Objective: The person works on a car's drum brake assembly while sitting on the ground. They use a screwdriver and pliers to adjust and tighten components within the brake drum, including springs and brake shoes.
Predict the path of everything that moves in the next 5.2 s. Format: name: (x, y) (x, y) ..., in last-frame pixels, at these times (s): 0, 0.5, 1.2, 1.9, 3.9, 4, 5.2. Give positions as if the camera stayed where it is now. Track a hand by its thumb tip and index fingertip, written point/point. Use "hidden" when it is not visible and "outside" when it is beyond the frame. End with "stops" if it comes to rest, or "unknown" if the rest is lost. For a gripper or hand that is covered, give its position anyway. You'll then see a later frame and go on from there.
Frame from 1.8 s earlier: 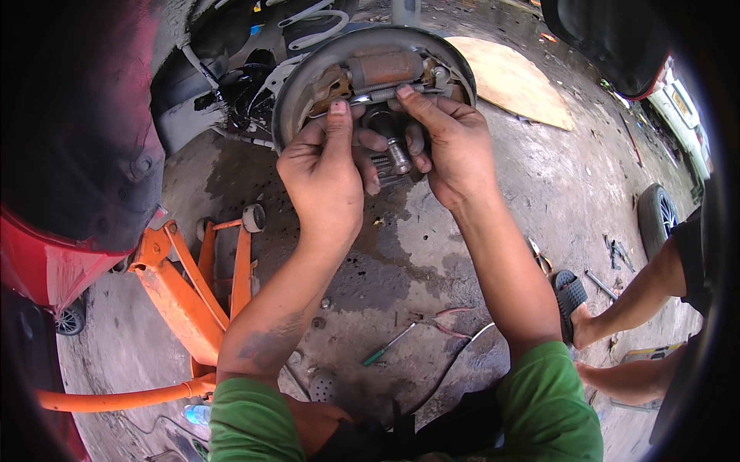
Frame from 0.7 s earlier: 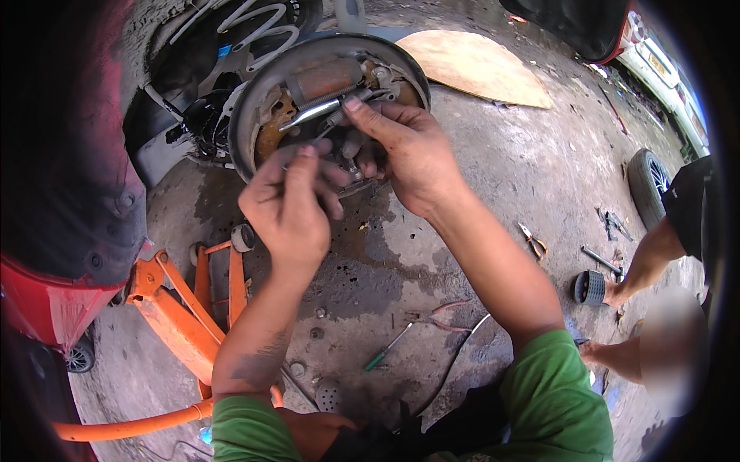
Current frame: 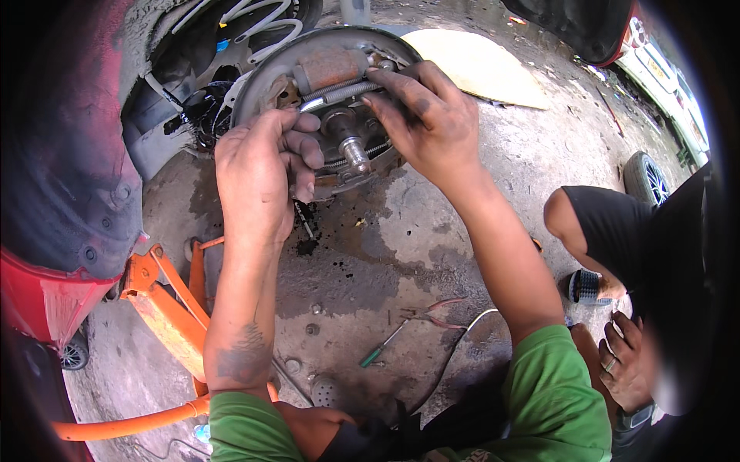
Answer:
gray metal brake return spring: (346, 92) (351, 89) (372, 137) (318, 105) (351, 101) (351, 101) (337, 118)
left hand: (280, 106)/(305, 124) (312, 115)/(283, 81) (318, 158)/(321, 144) (254, 144)/(257, 129) (302, 129)/(298, 117) (303, 130)/(299, 117) (280, 148)/(279, 151)
right hand: (375, 103)/(376, 78) (379, 104)/(387, 84) (412, 128)/(403, 103) (422, 120)/(406, 86) (392, 121)/(401, 116) (390, 123)/(398, 119) (375, 95)/(370, 114)

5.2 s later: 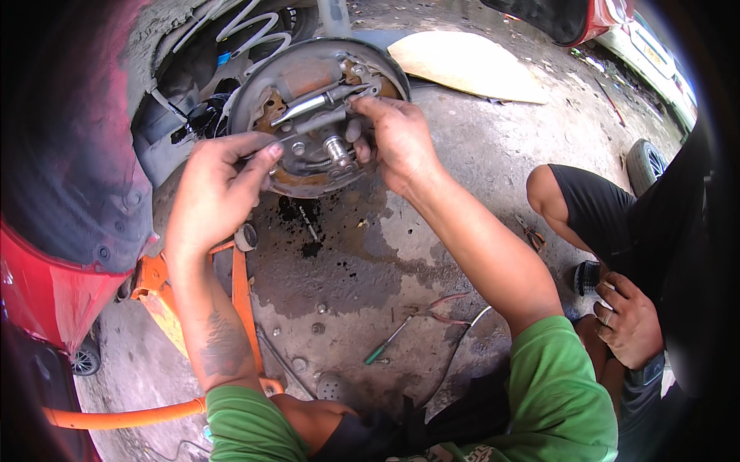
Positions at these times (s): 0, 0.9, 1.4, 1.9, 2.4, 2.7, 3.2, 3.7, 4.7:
gray metal brake return spring: (321, 121) (307, 166) (343, 106) (355, 104) (355, 110) (341, 107) (329, 105) (332, 106) (347, 111)
left hand: (272, 150)/(272, 154) (261, 169)/(263, 171) (284, 129)/(292, 124) (314, 128)/(315, 119) (300, 126)/(303, 115) (296, 139)/(298, 130) (250, 148)/(240, 138) (287, 125)/(302, 134) (308, 126)/(322, 134)
right hand: (355, 98)/(352, 116) (340, 101)/(337, 115) (335, 112)/(330, 130) (355, 116)/(346, 121) (365, 107)/(354, 123) (351, 106)/(342, 125) (339, 95)/(344, 119) (337, 99)/(342, 123) (366, 105)/(353, 127)

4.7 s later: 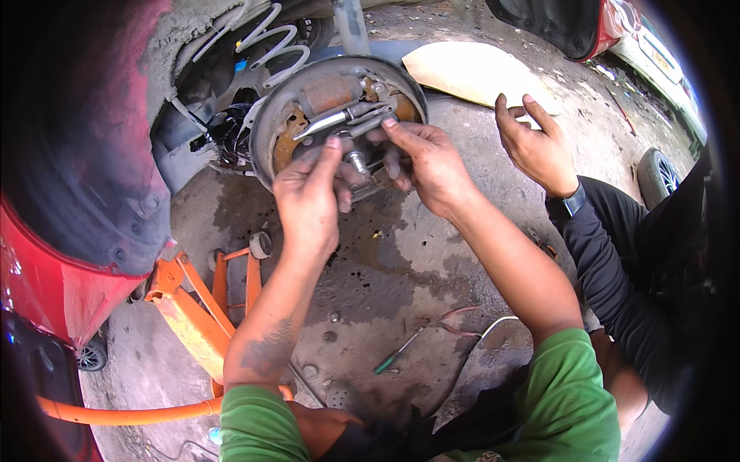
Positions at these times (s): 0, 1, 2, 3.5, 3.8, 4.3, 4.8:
gray metal brake return spring: (365, 126) (365, 104) (360, 108) (363, 119) (362, 134) (358, 162) (352, 125)
left hand: (328, 139)/(341, 148) (321, 107)/(335, 115) (322, 120)/(335, 127) (334, 126)/(346, 137) (387, 138)/(378, 147) (337, 148)/(346, 178) (325, 134)/(339, 153)
right hand: (384, 121)/(371, 141) (378, 98)/(366, 117) (378, 97)/(365, 120) (381, 101)/(375, 127) (393, 156)/(404, 138) (366, 130)/(368, 157) (358, 101)/(358, 130)

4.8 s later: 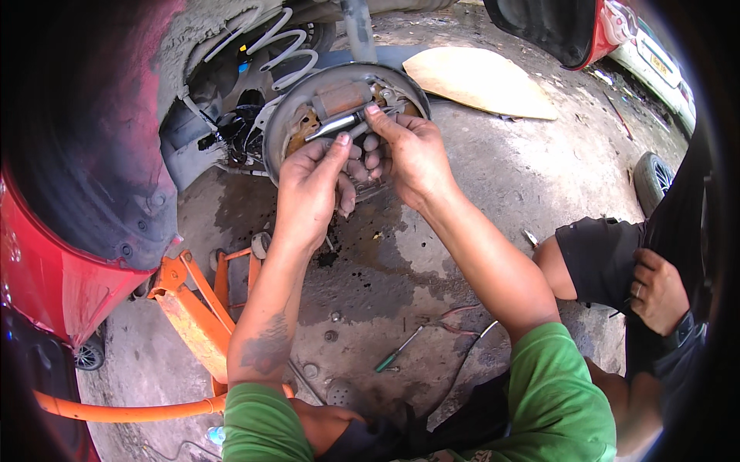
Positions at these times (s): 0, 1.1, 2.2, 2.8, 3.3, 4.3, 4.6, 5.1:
gray metal brake return spring: (361, 128) (354, 118) (349, 121) (358, 117) (356, 120) (365, 125) (370, 142) (375, 147)
left hand: (335, 136)/(348, 154) (324, 123)/(335, 135) (323, 123)/(331, 133) (344, 118)/(356, 132) (341, 123)/(353, 128) (334, 124)/(343, 131) (337, 143)/(362, 152) (344, 146)/(347, 148)
right hand: (367, 105)/(366, 133) (376, 100)/(365, 126) (397, 99)/(415, 87) (396, 102)/(415, 84) (404, 101)/(416, 84) (403, 134)/(416, 86) (395, 158)/(395, 132) (385, 148)/(385, 134)

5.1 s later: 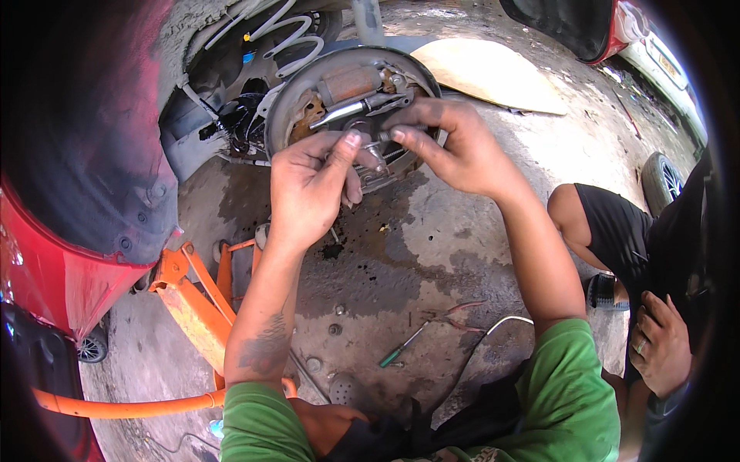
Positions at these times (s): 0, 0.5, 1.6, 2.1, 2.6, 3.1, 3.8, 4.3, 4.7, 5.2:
gray metal brake return spring: (384, 136) (392, 107) (389, 103) (392, 101) (389, 107) (386, 110) (377, 104) (387, 109) stops
left hand: (352, 134)/(354, 136) (347, 119)/(357, 126) (363, 119)/(363, 136) (367, 115)/(367, 133) (361, 123)/(361, 137) (361, 124)/(354, 150) (341, 121)/(307, 148) (360, 131)/(341, 140) (351, 135)/(347, 134) (357, 133)/(350, 126)
right hand: (395, 137)/(395, 122) (400, 103)/(386, 123) (400, 93)/(387, 111) (404, 94)/(391, 114) (401, 95)/(387, 117) (395, 95)/(380, 119) (381, 93)/(366, 123) (390, 98)/(375, 123) (378, 94)/(368, 124) (391, 91)/(380, 124)

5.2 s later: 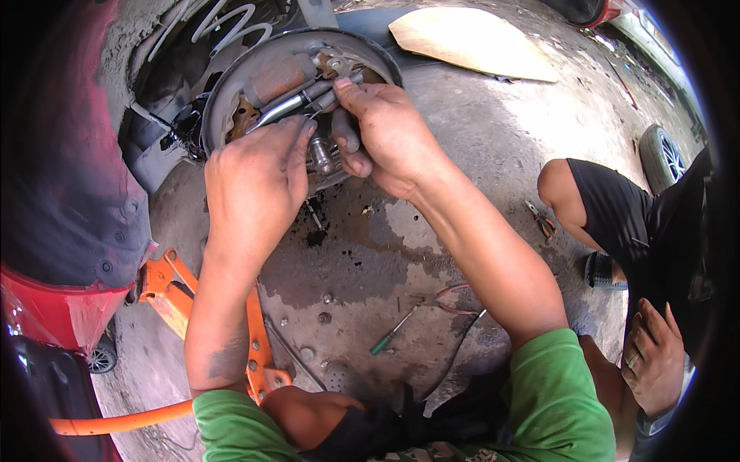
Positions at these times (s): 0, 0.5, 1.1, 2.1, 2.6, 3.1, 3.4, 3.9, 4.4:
gray metal brake return spring: (332, 95) (321, 97) (336, 92) (332, 94) (318, 92) (312, 82) (322, 81) hidden hidden
left hand: (300, 130)/(294, 122) (280, 134)/(280, 131) (291, 129)/(291, 127) (275, 114)/(303, 119) (266, 108)/(290, 114) (255, 105)/(283, 104) (259, 106)/(287, 105) (280, 94)/(308, 98) (271, 95)/(289, 88)
right hand: (338, 75)/(326, 116) (323, 88)/(309, 123) (336, 82)/(320, 119) (351, 115)/(351, 116) (404, 130)/(366, 69) (368, 130)/(356, 87) (354, 81)/(346, 96) (427, 312)/(435, 286) (499, 331)/(506, 313)

